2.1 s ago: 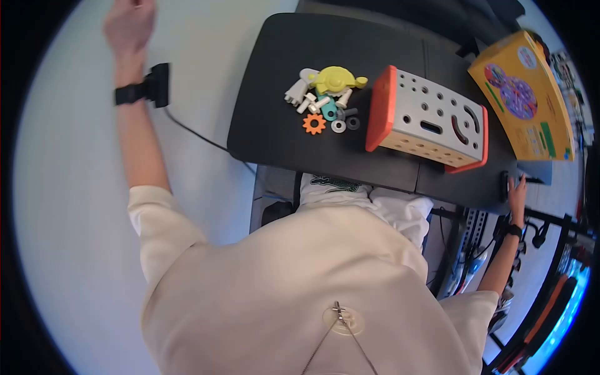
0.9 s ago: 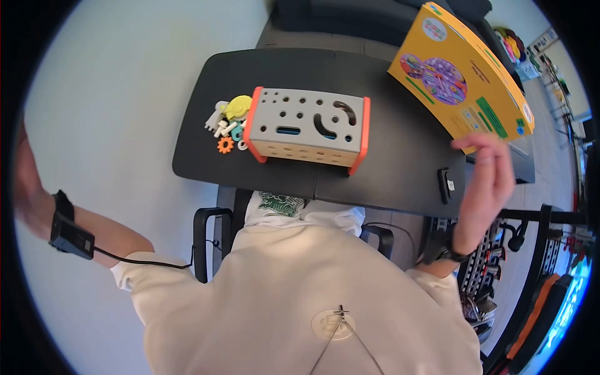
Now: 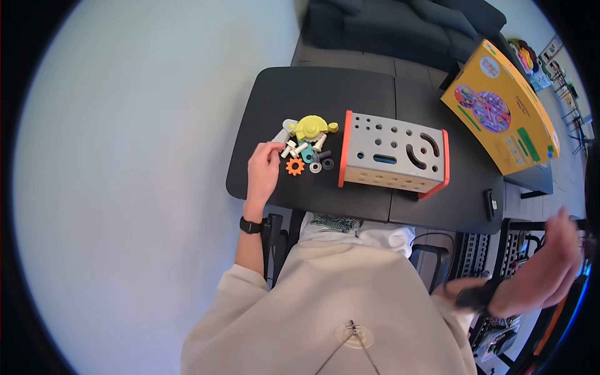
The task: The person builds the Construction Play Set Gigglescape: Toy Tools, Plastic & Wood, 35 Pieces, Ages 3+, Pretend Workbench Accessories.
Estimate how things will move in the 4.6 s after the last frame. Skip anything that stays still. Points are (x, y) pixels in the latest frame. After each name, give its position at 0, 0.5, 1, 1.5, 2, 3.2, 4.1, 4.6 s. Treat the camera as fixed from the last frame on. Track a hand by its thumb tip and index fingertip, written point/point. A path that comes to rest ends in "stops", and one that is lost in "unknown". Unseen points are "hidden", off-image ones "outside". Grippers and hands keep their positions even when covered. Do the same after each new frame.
white toy bolt: (298, 150) (298, 150) (313, 143) (334, 134) (332, 133) (346, 135) (348, 145) (348, 145)
left hand: (277, 147)/(282, 143) (297, 156)/(290, 149) (310, 151)/(301, 141) (329, 141)/(324, 131) (323, 137)/(324, 124) (342, 142)/(340, 126) (313, 169)/(310, 157) (323, 173)/(315, 167)
right hand: (564, 254)/(563, 222) (396, 218)/(392, 215) (434, 199)/(448, 184) (420, 190)/(438, 177) (421, 191)/(429, 181) (451, 173)/(451, 169) (450, 196)/(450, 190) (381, 221)/(380, 215)

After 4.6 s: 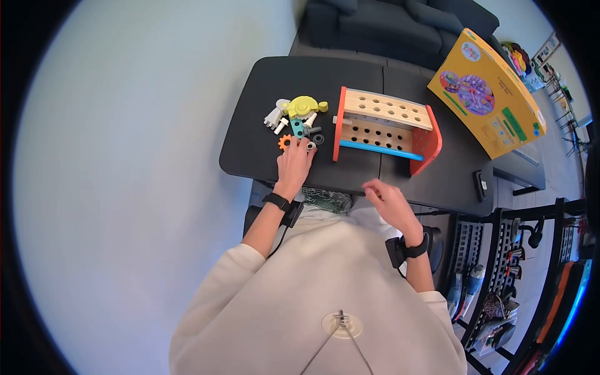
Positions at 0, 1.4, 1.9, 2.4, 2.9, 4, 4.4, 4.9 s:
light gray toy nut: (310, 146) (359, 127) hidden hidden hidden hidden hidden hidden
left hand: (313, 147)/(306, 141) (341, 161)/(336, 142) (332, 120)/(333, 122) (332, 122)/(335, 125) (326, 121)/(328, 124) stops
right hand: (369, 188)/(368, 184) (360, 129)/(363, 121) (358, 128)/(361, 121) (355, 129)/(353, 125) (350, 131)/(349, 124) stops

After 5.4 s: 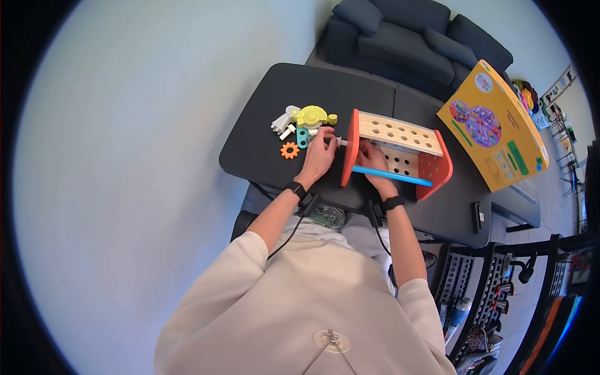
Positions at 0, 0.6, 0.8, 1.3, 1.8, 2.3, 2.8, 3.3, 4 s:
left hand: (335, 133)/(333, 129) (336, 138)/(334, 129) (336, 135)/(332, 128) (336, 138)/(331, 126) (339, 141)/(334, 128) (339, 137)/(335, 127) (338, 134)/(333, 144) (339, 136)/(334, 145) (338, 134)/(339, 140)

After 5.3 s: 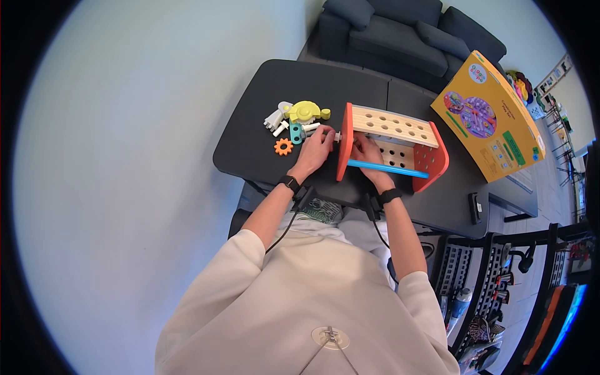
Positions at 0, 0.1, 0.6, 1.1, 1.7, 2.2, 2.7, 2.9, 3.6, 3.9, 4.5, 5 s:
white toy bolt: (337, 137) (338, 137) (339, 137) (339, 137) (339, 137) (339, 137) (340, 137) (340, 138) (339, 137) (340, 110) stops
left hand: (333, 130)/(333, 135) (333, 132)/(332, 132) (335, 135)/(334, 132) (337, 135)/(337, 133) (334, 132)/(335, 133) (335, 135)/(335, 138) (336, 135)/(337, 135) (336, 135)/(337, 135) (337, 136)/(335, 136) (330, 142)/(329, 133) (317, 133)/(309, 123) (345, 128)/(348, 123)
right hand: (348, 143)/(350, 135) (349, 142)/(351, 134) (349, 141)/(351, 133) (349, 140)/(351, 134) (349, 140)/(351, 134) (349, 139)/(351, 134) (350, 140)/(350, 134) (350, 139)/(350, 132) (351, 141)/(351, 131) (356, 166)/(362, 142) (412, 171)/(407, 172) (450, 158)/(433, 154)

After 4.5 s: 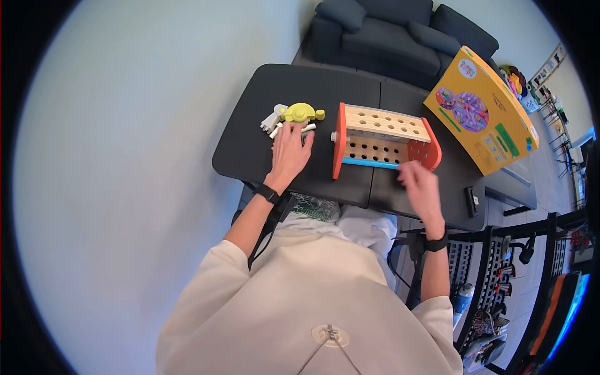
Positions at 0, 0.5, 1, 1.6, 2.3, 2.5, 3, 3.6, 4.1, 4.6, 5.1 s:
wooden toy workbench with red ends: (384, 142) (386, 139) (382, 135) (381, 137) (381, 137) (381, 137) (381, 137) (381, 137) (381, 137) (385, 136) (393, 127)
gray toy bolt: (305, 134) (305, 134) (305, 134) (309, 137) (315, 142) (341, 171) (375, 181) (392, 168) (394, 163) (398, 160) (422, 151)
left hand: (312, 133)/(304, 124) (338, 126)/(342, 122) (330, 161)/(332, 129) (293, 143)/(303, 129) (312, 152)/(309, 144) (332, 180)/(332, 172) (366, 189)/(369, 176) (330, 171)/(318, 146) (333, 166)/(322, 150) (333, 160)/(328, 153) (349, 142)/(347, 112)
right hand: (405, 165)/(401, 167) (442, 152)/(426, 149) (419, 169)/(416, 164) (420, 183)/(429, 168) (387, 192)/(389, 179) (365, 198)/(369, 181) (374, 192)/(378, 179) (394, 177)/(398, 167) (396, 171)/(401, 159) (401, 163)/(408, 159) (404, 163)/(429, 146)

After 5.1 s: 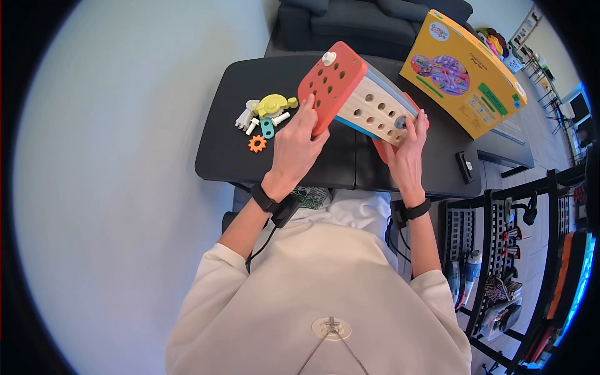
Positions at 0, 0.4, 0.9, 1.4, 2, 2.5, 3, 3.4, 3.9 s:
wooden toy workbench with red ends: (363, 101) (371, 105) (368, 103) (366, 104) (358, 112) (348, 118) (354, 120) stops
gray toy bolt: (401, 122) (409, 126) (402, 115) (401, 120) (393, 129) (383, 131) (375, 132) stops
dark gray toy nut: (283, 132) (283, 132) (283, 132) (289, 128) hidden hidden hidden (362, 134) (366, 134)
left hand: (320, 124)/(312, 95) (344, 115)/(338, 94) (271, 126)/(271, 116) (286, 130)/(283, 123) (338, 134)/(339, 123) (342, 137)/(344, 127) (349, 134)/(352, 126) (354, 134)/(355, 122) (360, 136)/(358, 126)
right hand: (384, 138)/(407, 115) (385, 137)/(413, 115) (381, 124)/(405, 108) (381, 129)/(403, 112) (374, 137)/(391, 119) (367, 145)/(380, 123) (366, 149)/(377, 127) (366, 149)/(380, 125) (367, 149)/(383, 124)

